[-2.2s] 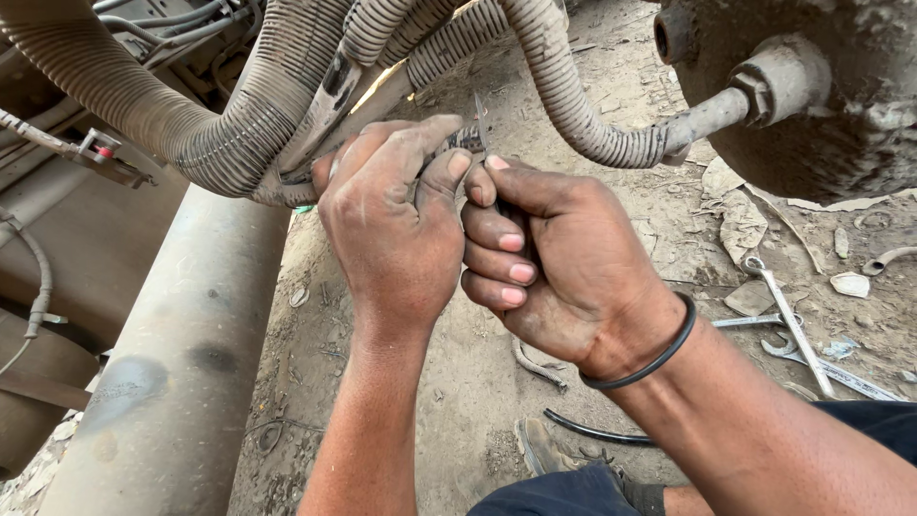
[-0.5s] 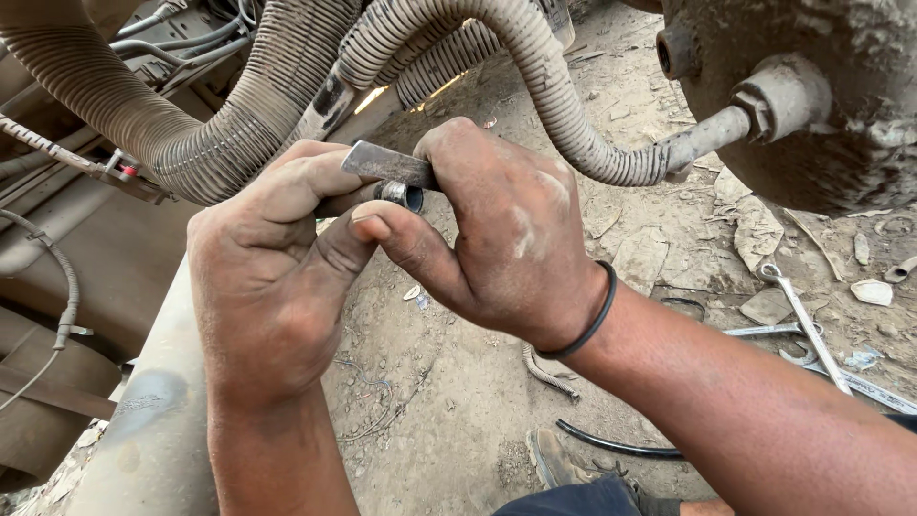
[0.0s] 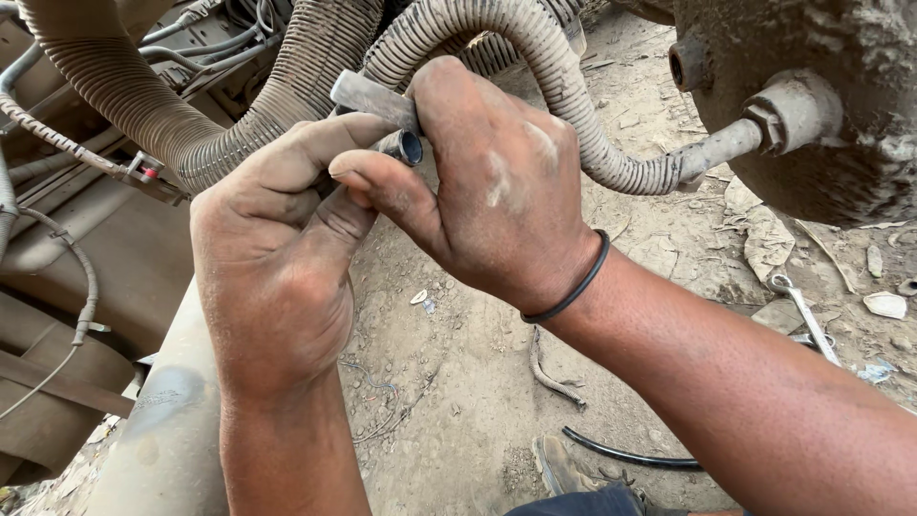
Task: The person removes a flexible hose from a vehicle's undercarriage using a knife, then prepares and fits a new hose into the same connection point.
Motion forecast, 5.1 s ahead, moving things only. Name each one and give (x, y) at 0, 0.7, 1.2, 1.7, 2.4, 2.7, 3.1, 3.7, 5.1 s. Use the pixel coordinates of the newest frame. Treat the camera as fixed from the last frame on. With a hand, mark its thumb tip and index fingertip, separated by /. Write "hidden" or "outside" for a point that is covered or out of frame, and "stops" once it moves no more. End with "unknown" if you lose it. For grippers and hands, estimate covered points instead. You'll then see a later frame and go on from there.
flat metal knife blade: (381, 102) (370, 51) (339, 19) (344, 26) (346, 36) (348, 62) (481, 133) (695, 385) (697, 437)
thin dusty hose with dark open end: (397, 146) (400, 107) (390, 78) (392, 80) (390, 86) (383, 94) (420, 151) hidden (422, 129)
left hand: (373, 181)/(376, 130) (371, 139)/(371, 93) (353, 129)/(353, 71) (357, 134)/(353, 67) (360, 137)/(355, 74) (357, 134)/(359, 81) (399, 165)/(413, 128) (485, 172)/(445, 169) (588, 333)/(598, 332)
right hand: (349, 175)/(435, 147) (347, 142)/(429, 125) (333, 129)/(424, 93) (330, 128)/(426, 103) (343, 139)/(431, 108) (329, 131)/(425, 110) (421, 200)/(485, 196) (685, 389)/(682, 380) (609, 299)/(603, 270)

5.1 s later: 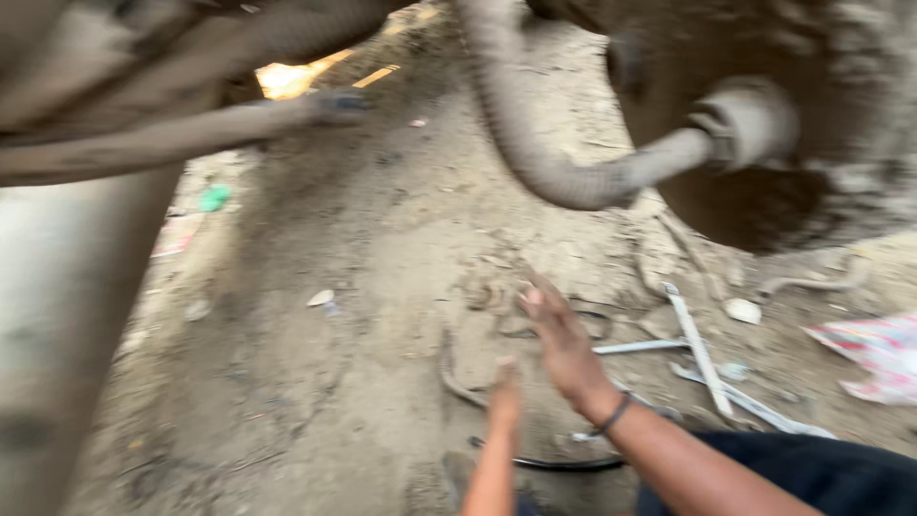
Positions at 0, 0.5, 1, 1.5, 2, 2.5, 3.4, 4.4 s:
left hand: (500, 340)/(510, 337) (501, 331)/(506, 339) (513, 392)/(500, 388) (548, 481)/(546, 464) (537, 452)/(535, 447) (549, 469)/(537, 442) (555, 457)/(547, 447) (555, 411)/(543, 393)
right hand: (522, 308)/(517, 278) (637, 291)/(646, 284) outside (855, 411)/(844, 393) (849, 432)/(867, 396) (837, 356)/(833, 354) (664, 354)/(678, 353) (581, 426)/(589, 428)

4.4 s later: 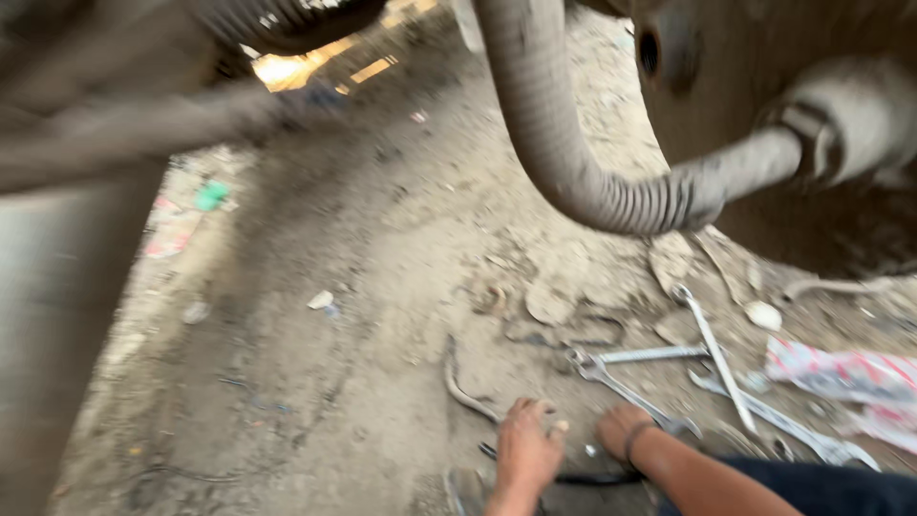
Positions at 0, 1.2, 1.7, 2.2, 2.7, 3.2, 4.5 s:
flat metal knife blade: (593, 450) (466, 364) (300, 172) hidden hidden (135, 6) hidden
thin dusty hose with dark open end: (304, 103) (295, 166) (254, 145) (291, 177) (296, 171) (293, 139) (260, 93)
left hand: (565, 421)/(552, 402) (279, 131)/(204, 95) (182, 142)/(154, 110) (222, 185)/(197, 108) (215, 174)/(219, 114) (210, 125)/(208, 76) (152, 89)/(151, 35)
right hand: (592, 436)/(600, 438) (469, 372)/(469, 392) (390, 237)/(348, 262) (170, 232)/(333, 222) (141, 193)/(320, 190) (149, 128)/(305, 174) (53, 48)/(270, 110)

